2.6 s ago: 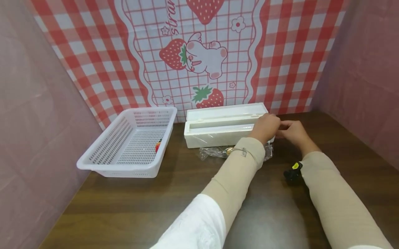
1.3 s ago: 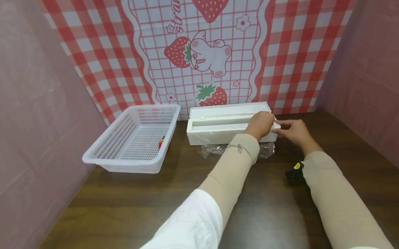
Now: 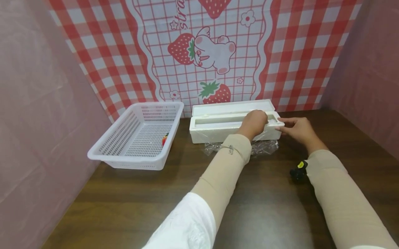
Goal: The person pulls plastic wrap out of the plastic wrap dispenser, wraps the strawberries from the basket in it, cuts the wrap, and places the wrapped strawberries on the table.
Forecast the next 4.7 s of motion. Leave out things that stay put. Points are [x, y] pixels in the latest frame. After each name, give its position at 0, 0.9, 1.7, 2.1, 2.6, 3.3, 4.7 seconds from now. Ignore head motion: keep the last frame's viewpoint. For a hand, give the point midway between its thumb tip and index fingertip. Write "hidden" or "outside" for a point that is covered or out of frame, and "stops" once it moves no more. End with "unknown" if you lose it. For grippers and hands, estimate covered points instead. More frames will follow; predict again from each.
left hand: [267, 124] [264, 124] [253, 125] [250, 125] [245, 126] [241, 126] [232, 127]

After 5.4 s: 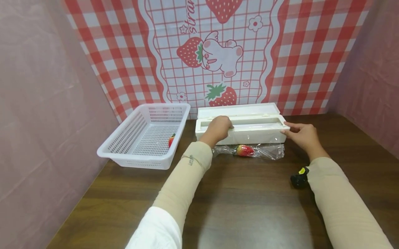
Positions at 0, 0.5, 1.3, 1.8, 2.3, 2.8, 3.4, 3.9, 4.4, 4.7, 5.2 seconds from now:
left hand: [234, 129] [232, 129] [229, 129] [227, 129] [224, 130] [224, 130] [220, 130] [217, 130] [213, 132] [210, 132] [206, 131]

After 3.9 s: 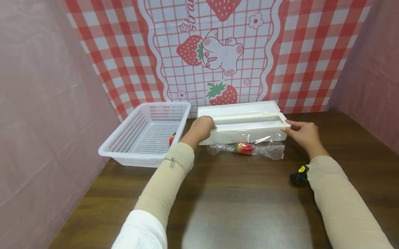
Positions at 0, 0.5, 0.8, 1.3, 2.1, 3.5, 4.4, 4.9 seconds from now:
red strawberry: [245, 148] [245, 148] [245, 148] [245, 148] [245, 148] [248, 153] [248, 167] [256, 175]
sheet of clear plastic wrap: [246, 147] [246, 147] [246, 147] [246, 147] [246, 147] [252, 151] [253, 162] [259, 168]
left hand: [218, 129] [214, 131] [210, 130] [206, 130] [204, 130] [248, 152] [250, 167] [259, 175]

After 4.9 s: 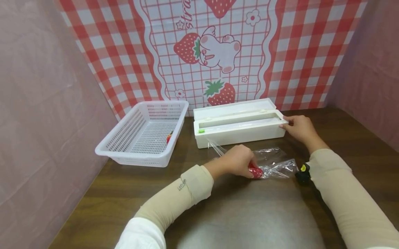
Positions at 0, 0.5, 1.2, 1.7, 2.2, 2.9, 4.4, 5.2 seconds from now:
red strawberry: [254, 172] [259, 177] [253, 170] [251, 170] [248, 168] [247, 168] [244, 153] [245, 156]
sheet of clear plastic wrap: [257, 165] [261, 168] [256, 164] [252, 164] [247, 164] [245, 163] [244, 153] [250, 157]
left hand: [258, 172] [261, 176] [256, 169] [240, 165] [223, 170] [237, 165] [243, 155] [249, 152]
right hand: [284, 121] [282, 121] [282, 119] [267, 156] [280, 174] [258, 170] [252, 155] [262, 146]

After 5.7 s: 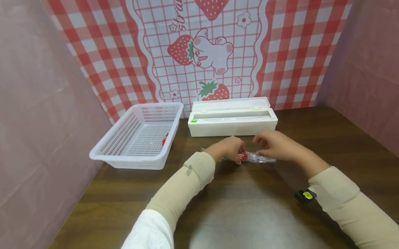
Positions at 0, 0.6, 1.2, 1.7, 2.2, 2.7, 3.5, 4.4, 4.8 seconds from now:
red strawberry: [241, 156] [243, 138] [242, 129] [245, 123] [245, 122] [243, 131] [250, 132] [248, 132] [244, 136]
sheet of clear plastic wrap: [246, 157] [245, 138] [244, 129] [248, 126] [246, 124] [243, 131] [241, 131] [244, 135] [242, 138]
left hand: [245, 157] [248, 141] [249, 132] [254, 124] [253, 123] [250, 131] [229, 122] [236, 127] [242, 128]
right hand: [259, 148] [257, 138] [258, 130] [255, 125] [250, 126] [255, 127] [259, 129] [258, 130] [253, 133]

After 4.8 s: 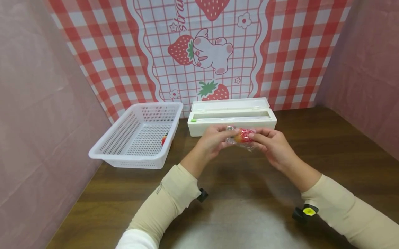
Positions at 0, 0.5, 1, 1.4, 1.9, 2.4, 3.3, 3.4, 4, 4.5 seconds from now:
red strawberry: [244, 136] [241, 137] [242, 140] [242, 141] [241, 138] [239, 138] [226, 146] [219, 152] [188, 166] [189, 160]
sheet of clear plastic wrap: [241, 138] [239, 138] [240, 139] [240, 140] [240, 138] [238, 138] [228, 146] [221, 152] [189, 166] [189, 160]
right hand: [253, 133] [250, 134] [250, 141] [250, 140] [251, 136] [250, 134] [250, 137] [250, 138] [250, 146] [252, 147]

